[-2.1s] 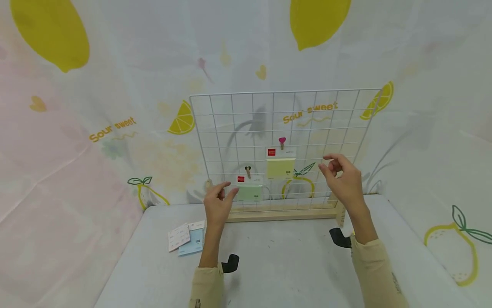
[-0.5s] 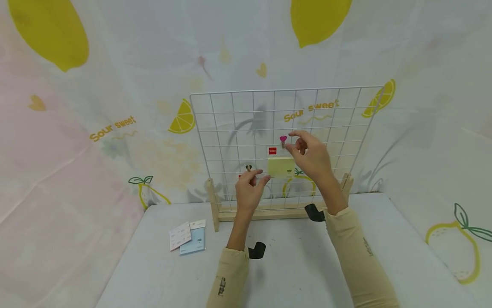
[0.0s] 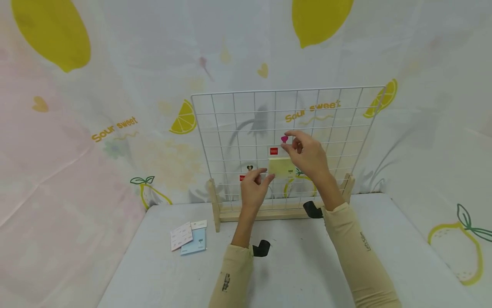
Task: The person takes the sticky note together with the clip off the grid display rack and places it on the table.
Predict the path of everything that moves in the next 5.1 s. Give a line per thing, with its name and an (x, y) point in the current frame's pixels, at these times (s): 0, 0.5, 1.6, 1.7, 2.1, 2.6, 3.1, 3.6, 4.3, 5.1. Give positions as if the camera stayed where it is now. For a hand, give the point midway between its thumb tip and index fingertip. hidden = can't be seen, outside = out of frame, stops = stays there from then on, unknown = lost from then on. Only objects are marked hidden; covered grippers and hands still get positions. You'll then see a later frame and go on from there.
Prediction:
yellow sticky note pack: (282, 163) (283, 163) (283, 163) (283, 163) (282, 165) (280, 167) (276, 169) (271, 171) (263, 172) (230, 181)
pink heart wooden clip: (284, 140) (284, 141) (284, 142) (284, 142) (287, 140) (296, 144) (298, 148) (303, 153) (315, 158) (333, 172)
left hand: (267, 173) (270, 171) (271, 173) (271, 173) (270, 175) (267, 178) (263, 179) (259, 180) (250, 181) (219, 191)
right hand: (279, 139) (280, 138) (281, 140) (281, 140) (285, 137) (294, 140) (297, 146) (302, 151) (314, 155) (332, 169)

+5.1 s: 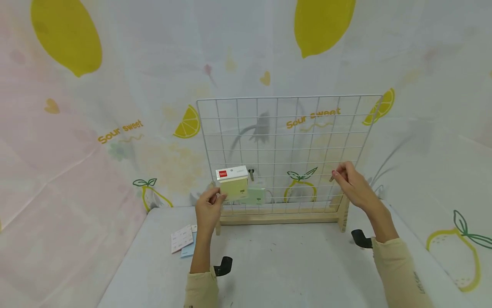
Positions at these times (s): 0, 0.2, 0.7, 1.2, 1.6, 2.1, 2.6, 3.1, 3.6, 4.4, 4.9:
yellow sticky note pack: (232, 183) (224, 185) (209, 192) (195, 199) (184, 205) (180, 216) (178, 227) (180, 230) (180, 233) stops
pink heart wooden clip: (333, 176) (335, 180) (340, 188) (345, 198) (350, 206) (353, 221) (356, 230) (356, 235) stops
left hand: (221, 194) (212, 195) (196, 203) (181, 211) (171, 218) (165, 228) (162, 238) (166, 241) (167, 247) (169, 240) (182, 225)
right hand: (332, 173) (334, 177) (340, 186) (344, 196) (348, 206) (350, 218) (354, 228) (356, 235) (355, 235) (353, 229) (347, 220)

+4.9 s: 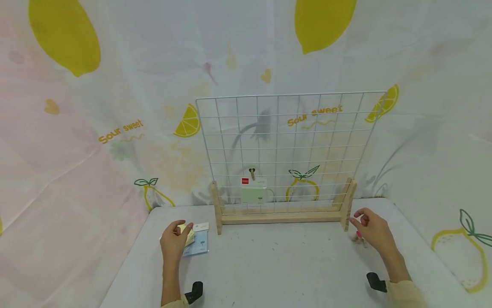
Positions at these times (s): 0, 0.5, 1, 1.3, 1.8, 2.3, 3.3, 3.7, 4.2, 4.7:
left hand: (184, 225) (194, 219) (203, 214) (207, 213) (215, 209) (222, 206) (230, 201) (233, 198) (235, 198) (238, 196)
right hand: (350, 219) (340, 213) (331, 208) (324, 205) (313, 199) (298, 195) (268, 181) (261, 178) (252, 177) (247, 174)

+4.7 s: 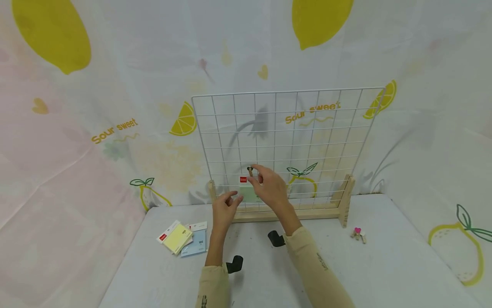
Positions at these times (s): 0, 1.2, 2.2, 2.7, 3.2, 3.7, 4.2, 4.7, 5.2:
green sticky note pack: (249, 190) (249, 191) (249, 192) (250, 193) (251, 195) (244, 197) (235, 199) (221, 204) (204, 209)
black heart wooden clip: (250, 171) (250, 170) (251, 171) (254, 170) (262, 173) (272, 180) (287, 189) (300, 195) (313, 203)
left hand: (236, 195) (238, 195) (239, 197) (239, 198) (237, 200) (231, 202) (221, 204) (207, 210) (191, 215)
right hand: (245, 173) (245, 170) (246, 172) (250, 171) (258, 174) (269, 181) (284, 190) (298, 196) (311, 204)

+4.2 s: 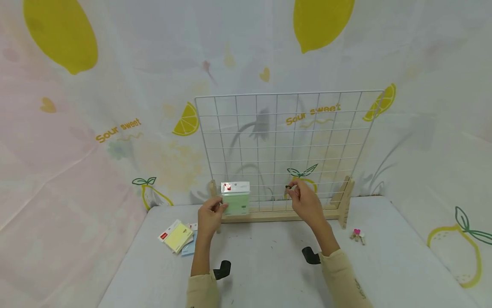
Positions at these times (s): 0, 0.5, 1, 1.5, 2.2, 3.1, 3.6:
green sticky note pack: (236, 198) (221, 203) (205, 208) (190, 213) (175, 223) (174, 231) (176, 234)
black heart wooden clip: (288, 189) (300, 195) (313, 204) (330, 208) (348, 216) (356, 224) (358, 225)
left hand: (222, 204) (208, 209) (192, 214) (176, 220) (161, 230) (158, 237) (159, 242)
right hand: (284, 190) (298, 196) (311, 205) (328, 208) (348, 217) (356, 225) (361, 225)

